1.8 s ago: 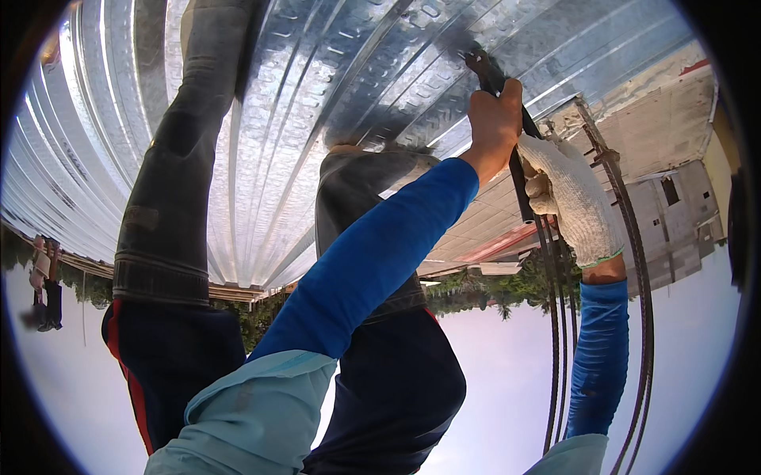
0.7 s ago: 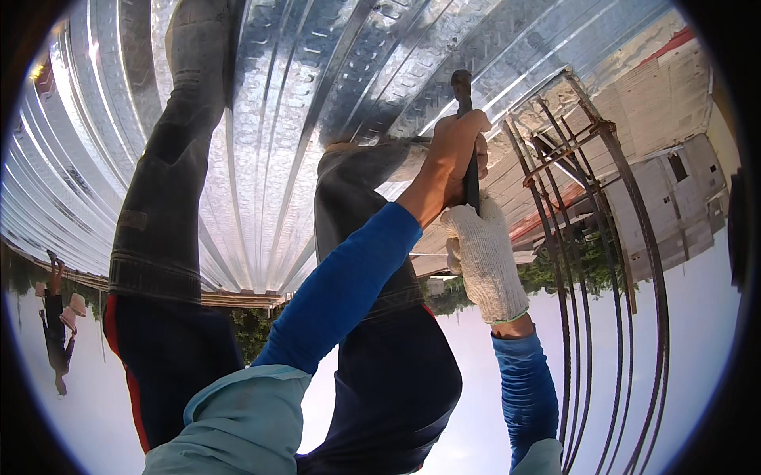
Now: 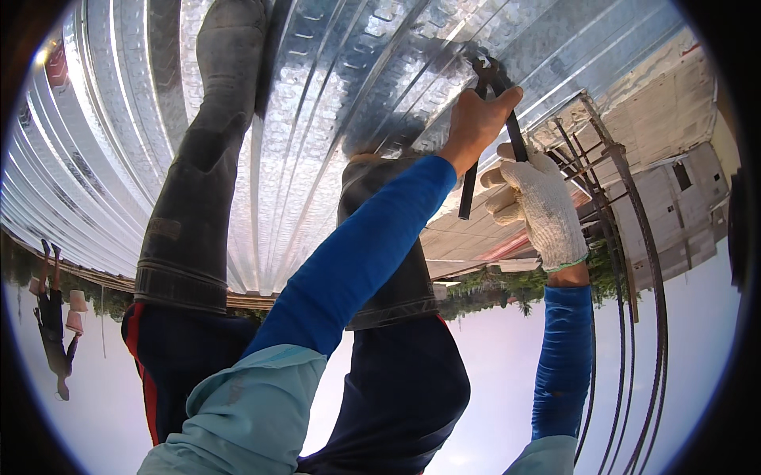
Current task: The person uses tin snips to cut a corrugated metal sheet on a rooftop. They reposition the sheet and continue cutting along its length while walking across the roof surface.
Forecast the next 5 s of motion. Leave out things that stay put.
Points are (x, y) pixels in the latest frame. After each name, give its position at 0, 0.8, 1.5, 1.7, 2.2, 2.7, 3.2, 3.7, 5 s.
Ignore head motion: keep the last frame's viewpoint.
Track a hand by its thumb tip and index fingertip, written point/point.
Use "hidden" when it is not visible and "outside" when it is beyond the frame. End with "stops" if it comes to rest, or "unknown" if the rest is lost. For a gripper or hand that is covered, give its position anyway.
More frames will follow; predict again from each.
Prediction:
black long-handled pincers: (492, 116) (520, 125) (523, 129) (519, 127) (537, 148) (510, 122) (508, 126) (511, 125) (490, 126)
left hand: (518, 93)/(496, 121) (516, 81)/(515, 97) (519, 82)/(515, 101) (514, 83)/(512, 101) (565, 98)/(540, 118) (500, 91)/(499, 103) (500, 89)/(514, 99) (510, 74)/(516, 89) (495, 83)/(497, 97)
right hand: (511, 166)/(505, 155) (533, 125)/(526, 137) (535, 146)/(517, 161) (533, 152)/(519, 166) (525, 197)/(519, 193) (537, 145)/(535, 150) (523, 138)/(526, 157) (532, 139)/(524, 150) (500, 140)/(477, 157)

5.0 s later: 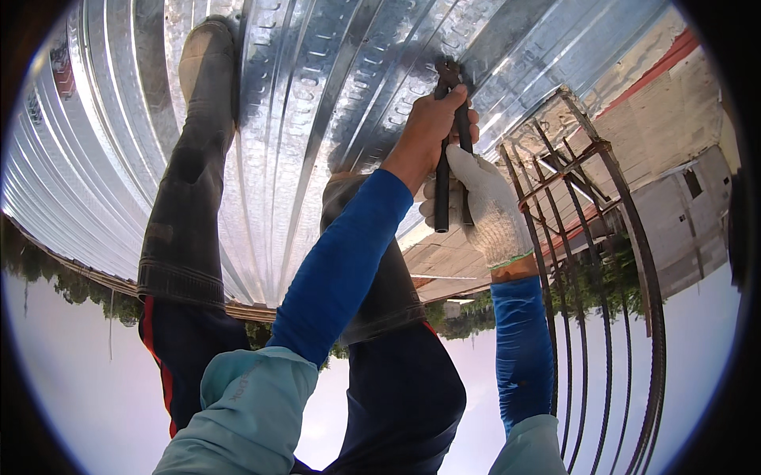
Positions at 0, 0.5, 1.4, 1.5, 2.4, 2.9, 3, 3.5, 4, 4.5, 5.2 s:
black long-handled pincers: (453, 133) (424, 131) (289, 462) outside hidden outside outside outside (439, 465) (400, 439) (324, 403)
left hand: (461, 88)/(464, 103) (452, 87)/(452, 108) (277, 468)/(302, 437) outside unknown
right hand: (458, 145)/(438, 165) (424, 131)/(405, 148) outside/(261, 457) outside unknown

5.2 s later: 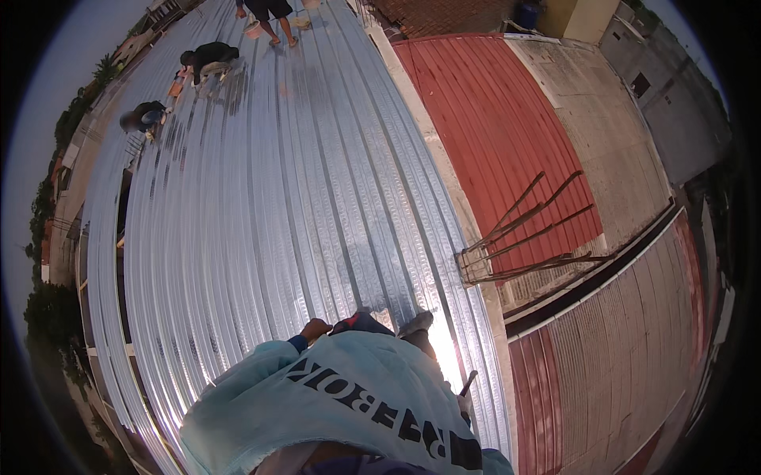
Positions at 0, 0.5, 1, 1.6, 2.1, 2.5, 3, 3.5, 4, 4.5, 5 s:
black long-handled pincers: (465, 389) (402, 417) (374, 442) (402, 469) (384, 439) (396, 474) outside outside outside outside outside
left hand: (329, 334)/(323, 331) (305, 306)/(300, 308) (367, 294)/(361, 295) (504, 370)/(498, 365) (534, 369)/(530, 363) (518, 436)/(517, 429) (529, 466)/(533, 458) outside outside outside outside
right hand: (454, 394)/(453, 398) (389, 419)/(385, 420) (368, 438)/(362, 436) (406, 466)/(401, 463) (391, 432)/(386, 427) (401, 472)/(399, 469) outside outside outside outside outside

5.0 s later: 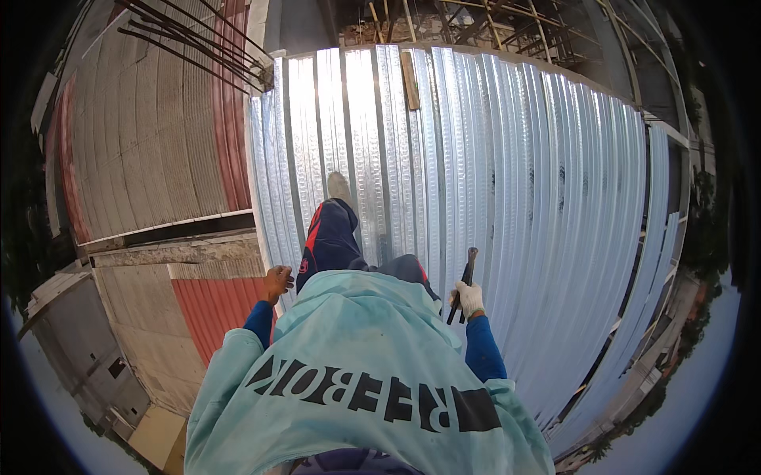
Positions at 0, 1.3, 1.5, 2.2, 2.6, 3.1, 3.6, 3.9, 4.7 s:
black long-handled pincers: (464, 285) (506, 168) (486, 213) (459, 208) (433, 217) (441, 218) (410, 261) (400, 311) (426, 346)
left hand: (286, 270)/(287, 271) (292, 171)/(292, 181) (246, 129)/(246, 139) (171, 53)/(157, 71) (171, 51)/(164, 65) (206, 79)/(203, 90) (287, 101)/(281, 108) (335, 66)/(327, 71) (494, 173)/(491, 170)
right hand: (457, 281)/(456, 287) (498, 164)/(497, 171) (479, 216)/(481, 223) (446, 210)/(445, 218) (422, 236)/(425, 246) (430, 219)/(426, 227) (398, 260)/(390, 268) (393, 306)/(383, 307) (430, 340)/(422, 338)

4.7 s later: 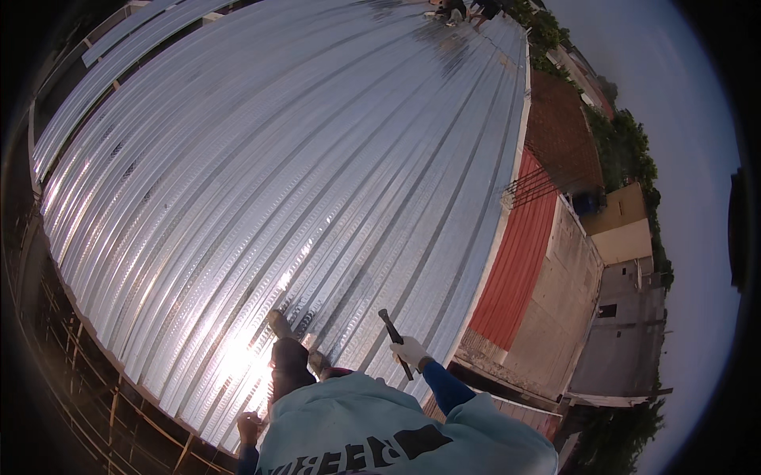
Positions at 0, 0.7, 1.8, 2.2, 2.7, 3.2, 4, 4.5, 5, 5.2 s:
black long-handled pincers: (396, 341) (429, 359) (487, 262) (504, 201) (497, 144) (475, 110) (454, 77) (404, 83) (387, 90) (388, 94)
left hand: (254, 416)/(257, 419) (256, 216)/(252, 219) (392, 199)/(389, 204) (396, 141)/(392, 147) (430, 162)/(430, 170) (348, 57)/(341, 64) (442, 74)/(438, 81) (401, 80)/(398, 84) (385, 90)/(383, 93) (385, 93)/(385, 97)
right hand: (390, 347)/(394, 351) (420, 363)/(419, 369) (483, 265)/(481, 270) (501, 204)/(502, 208) (494, 142)/(495, 147) (473, 109)/(474, 113) (454, 75)/(450, 78) (404, 80)/(402, 83) (386, 87)/(387, 91) (388, 91)/(390, 96)

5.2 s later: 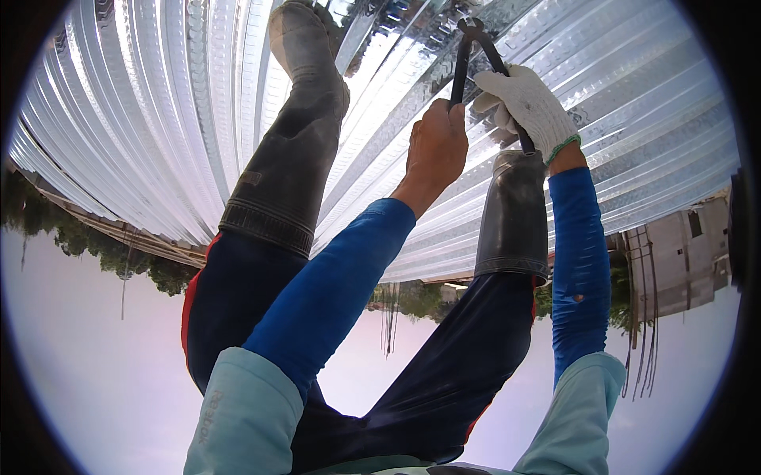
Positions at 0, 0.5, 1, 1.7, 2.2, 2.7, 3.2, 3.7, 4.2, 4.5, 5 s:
black long-handled pincers: (483, 81) (495, 65) (507, 65) (504, 68) (507, 65) (514, 118) (498, 82) (497, 69) stops
left hand: (458, 109)/(454, 122) (485, 95)/(493, 116) (503, 70)/(521, 97) (487, 61)/(538, 85) (483, 50)/(541, 75) (523, 110)/(540, 145) (491, 81)/(516, 108) (483, 59)/(506, 83) (482, 50)/(489, 84) (480, 40)/(500, 65) (475, 40)/(506, 58)
right hand: (481, 78)/(490, 95) (494, 59)/(509, 75) (495, 48)/(511, 72) (489, 41)/(499, 65) (494, 37)/(488, 57) (497, 85)/(495, 97) (486, 56)/(497, 70) (510, 41)/(505, 53) (509, 83)/(486, 99) (512, 79)/(496, 94) (503, 70)/(489, 90)

